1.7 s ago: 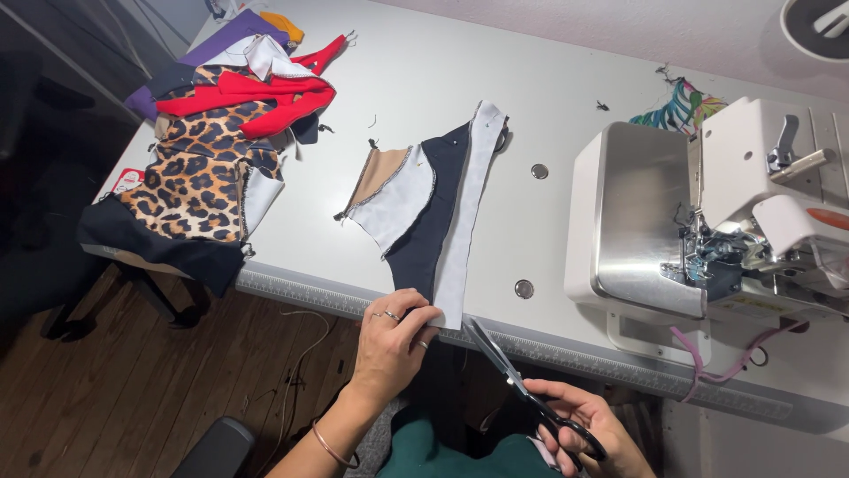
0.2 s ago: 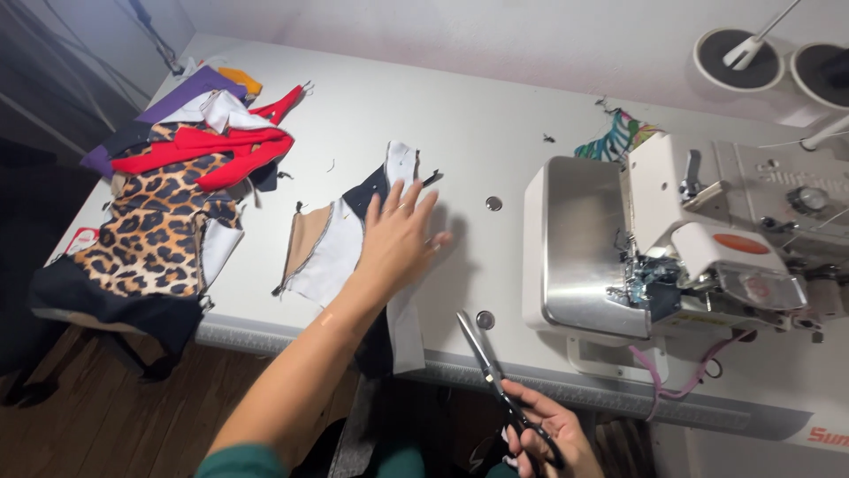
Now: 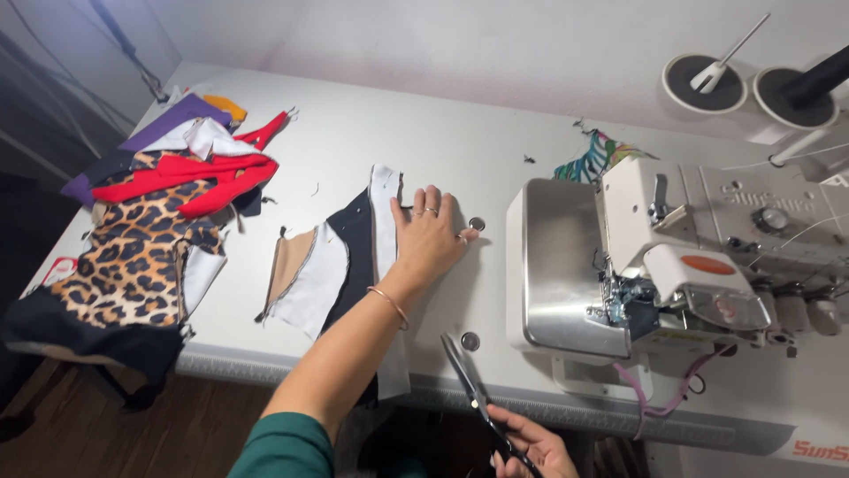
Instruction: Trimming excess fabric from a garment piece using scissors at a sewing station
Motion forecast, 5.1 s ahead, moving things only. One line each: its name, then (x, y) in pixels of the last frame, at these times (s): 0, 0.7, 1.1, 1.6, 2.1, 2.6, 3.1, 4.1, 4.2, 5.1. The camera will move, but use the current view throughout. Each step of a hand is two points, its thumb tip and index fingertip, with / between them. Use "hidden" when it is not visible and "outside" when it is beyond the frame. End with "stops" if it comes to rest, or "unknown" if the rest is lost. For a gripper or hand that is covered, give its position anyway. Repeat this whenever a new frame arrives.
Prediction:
black-handled scissors: (478, 401) (478, 405) (472, 408) (468, 407) (467, 410) (462, 408) (460, 408) (456, 402) (457, 402) (474, 407)
black, white and tan garment piece: (348, 259) (348, 259) (348, 259) (348, 259) (348, 259) (361, 277) (362, 280) (363, 272) (360, 265) (369, 263)
black fabric scrap: (433, 209) (477, 216) (509, 215) (507, 213) (506, 197) stops
left hand: (473, 230)/(444, 198) (464, 230)/(465, 206) (472, 214)/(500, 189) (475, 229)/(490, 200) (417, 220)/(410, 193) (374, 190)/(373, 177) (383, 194)/(386, 185) (381, 171)/(376, 150) (365, 180)/(375, 144) (398, 250)/(398, 217)
right hand: (505, 461)/(489, 409) (501, 460)/(488, 412) (488, 464)/(481, 416) (494, 469)/(479, 415) (491, 466)/(476, 414) (483, 464)/(472, 413) (480, 459)/(470, 413) (479, 459)/(467, 411) (478, 457)/(467, 410) outside/(487, 415)

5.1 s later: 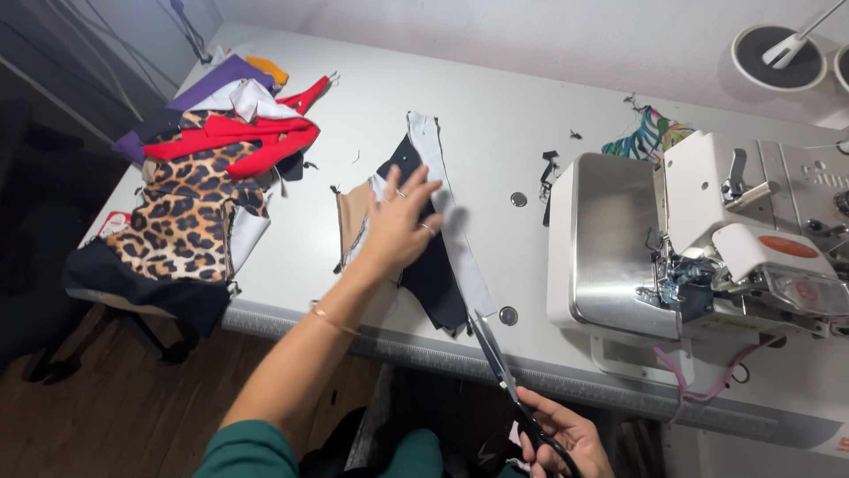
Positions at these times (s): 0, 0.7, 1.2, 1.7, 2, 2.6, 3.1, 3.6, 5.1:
black-handled scissors: (508, 384) (510, 388) (506, 420) (507, 420) (535, 352) (489, 320) stops
black, white and tan garment piece: (418, 239) (418, 239) (418, 239) (413, 227) (409, 215) (407, 208) (406, 211) (410, 231) (400, 243)
left hand: (437, 225)/(438, 191) (427, 306)/(428, 298) (397, 322)/(421, 329) (424, 325)/(436, 315) (422, 265)/(420, 266) (416, 247)/(433, 245) (440, 315)/(449, 243) (417, 312)/(444, 313) (375, 304)/(381, 277)
right hand: (540, 455)/(519, 393) (540, 451)/(520, 392) (556, 457)/(515, 406) outside/(524, 417) (539, 399)/(539, 361) (416, 366)/(428, 313) (433, 377)/(429, 330) (441, 377)/(433, 336) (447, 381)/(438, 341)

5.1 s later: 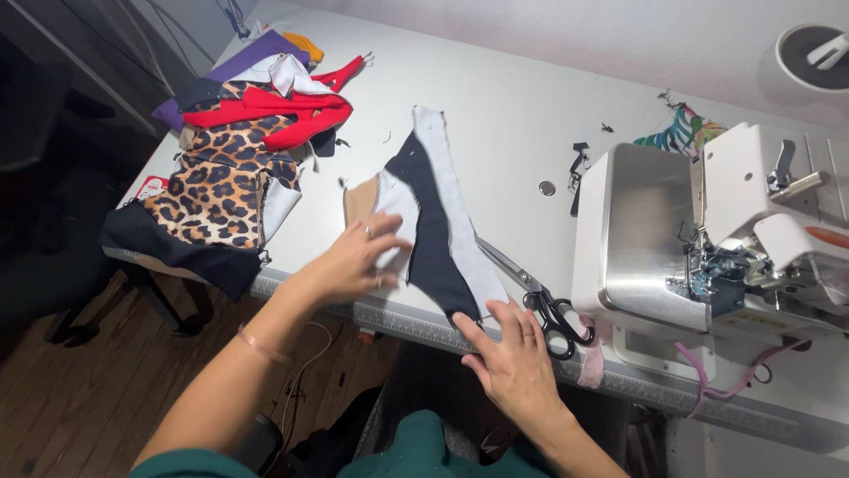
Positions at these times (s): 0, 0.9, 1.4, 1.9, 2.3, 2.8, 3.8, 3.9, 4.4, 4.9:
black, white and tan garment piece: (428, 219) (379, 321) (404, 269) (401, 272) (412, 249) (414, 251) (398, 248) (398, 248) (396, 247) (402, 259)
left hand: (399, 277)/(407, 252) (337, 217)/(326, 231) (385, 202)/(377, 201) (368, 252)/(378, 235) (409, 230)/(391, 211) (431, 236)/(440, 235) (374, 253)/(390, 237) (373, 254)/(389, 239) (402, 257)/(434, 249) (417, 216)/(435, 205)
right hand: (466, 357)/(460, 316) (511, 280)/(508, 290) (494, 272)/(508, 278) (509, 266)/(520, 274) (513, 259)/(524, 268) (509, 272)/(521, 279) (386, 311)/(404, 246) (393, 310)/(415, 244) (393, 327)/(415, 266) (404, 336)/(421, 275)

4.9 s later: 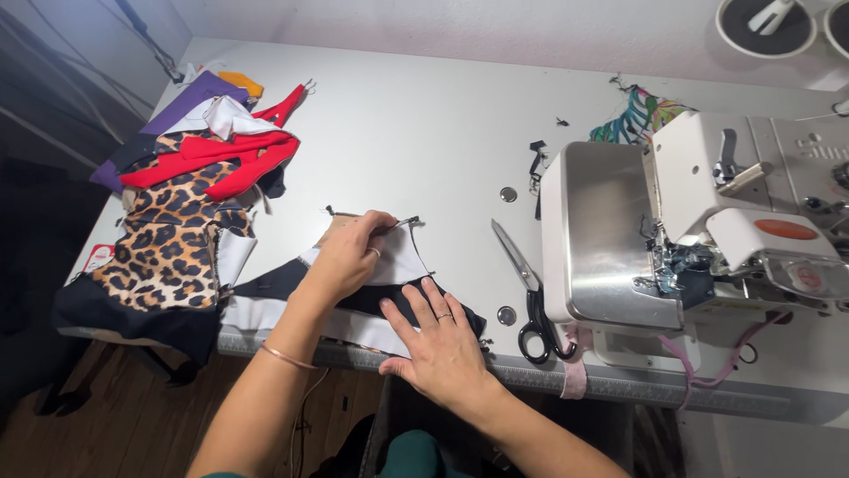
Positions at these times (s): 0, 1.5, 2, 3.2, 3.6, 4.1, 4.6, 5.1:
black-handled scissors: (531, 280) (531, 280) (531, 280) (531, 280) (531, 280) (531, 280) (531, 280) (533, 300)
black, white and tan garment piece: (365, 289) (356, 270) (356, 270) (356, 270) (356, 270) (356, 270) (350, 279) (342, 245)
left hand: (373, 243)/(391, 228) (430, 326)/(434, 312) (436, 327)/(442, 310) (430, 316)/(443, 310) (444, 330)/(445, 305) (442, 351)/(446, 310) (436, 351)/(453, 317) (424, 325)/(444, 293)
right hand: (377, 369)/(385, 304) (472, 375)/(459, 351) (491, 331)/(469, 307) (453, 346)/(456, 349) (458, 346)/(457, 350) (525, 346)/(503, 340) (538, 347)/(524, 346) (527, 365)/(523, 353)

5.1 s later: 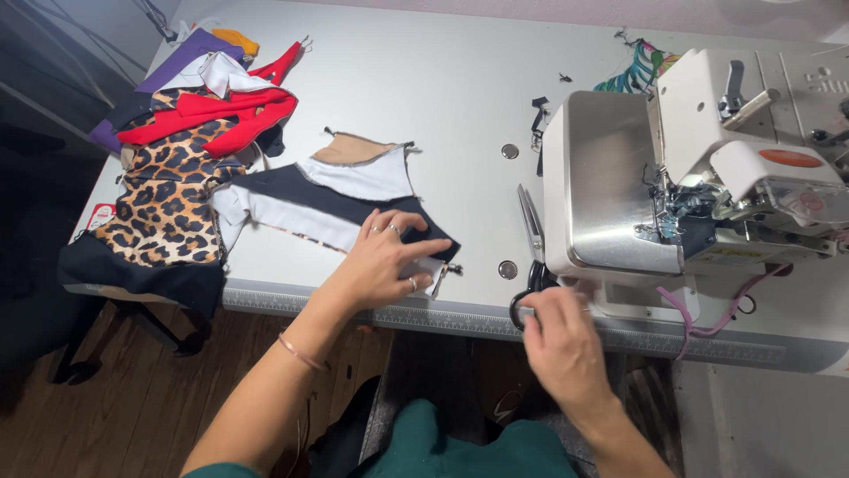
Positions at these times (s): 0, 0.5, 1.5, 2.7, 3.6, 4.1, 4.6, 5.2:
black-handled scissors: (539, 248) (535, 304) (497, 326) (496, 329) (487, 318) (486, 319) (474, 310) (468, 296)
black, white and tan garment piece: (348, 202) (356, 205) (367, 223) (366, 226) (367, 225) (365, 226) (366, 232) (366, 233)
left hand: (430, 280)/(450, 250) (437, 279)/(457, 247) (452, 301)/(454, 259) (454, 300)/(471, 261) (456, 303)/(451, 222) (461, 303)/(434, 217) (463, 311)/(433, 234) (464, 315)/(433, 240)
right hand: (531, 319)/(528, 307) (564, 366)/(547, 320) (520, 387)/(507, 336) (520, 387)/(509, 337) (502, 377)/(495, 323) (496, 378)/(496, 326) (488, 366)/(485, 320) (479, 354)/(478, 310)

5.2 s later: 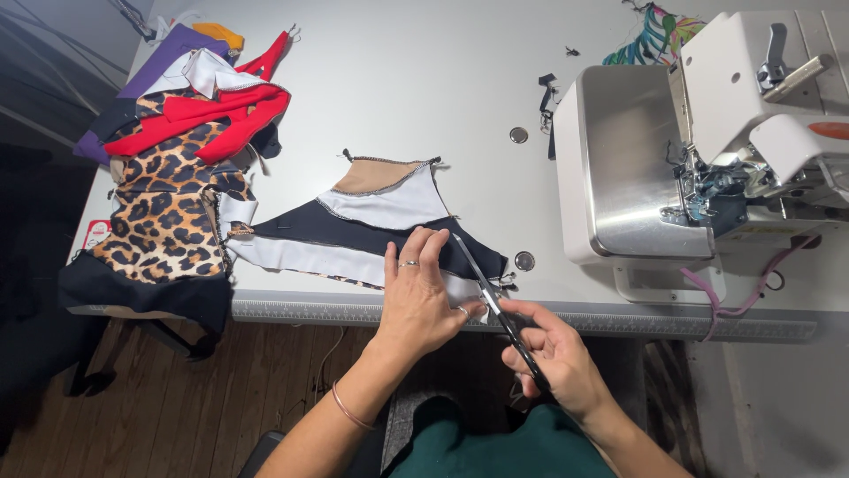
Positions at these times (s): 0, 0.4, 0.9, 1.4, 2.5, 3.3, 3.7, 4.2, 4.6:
black-handled scissors: (490, 296) (483, 293) (477, 289) (479, 286) (478, 284) (481, 280) (491, 272) (511, 280) (525, 287)
black, white and tan garment piece: (374, 232) (376, 240) (377, 246) (380, 248) (381, 257) (387, 263) (408, 259) (418, 247) (436, 241)
left hand: (481, 310)/(445, 235) (481, 315)/(448, 242) (478, 318)/(446, 256) (471, 316)/(448, 257) (465, 321)/(457, 267) (435, 273)/(453, 223) (433, 222)/(433, 204) (445, 202)/(437, 205) (451, 184)/(428, 205)
right hand: (502, 351)/(496, 305) (492, 349)/(490, 297) (479, 336)/(481, 289) (480, 337)/(483, 289) (475, 332)/(482, 283) (477, 325)/(487, 282) (509, 347)/(502, 285) (510, 344)/(526, 296) (529, 351)/(544, 299)

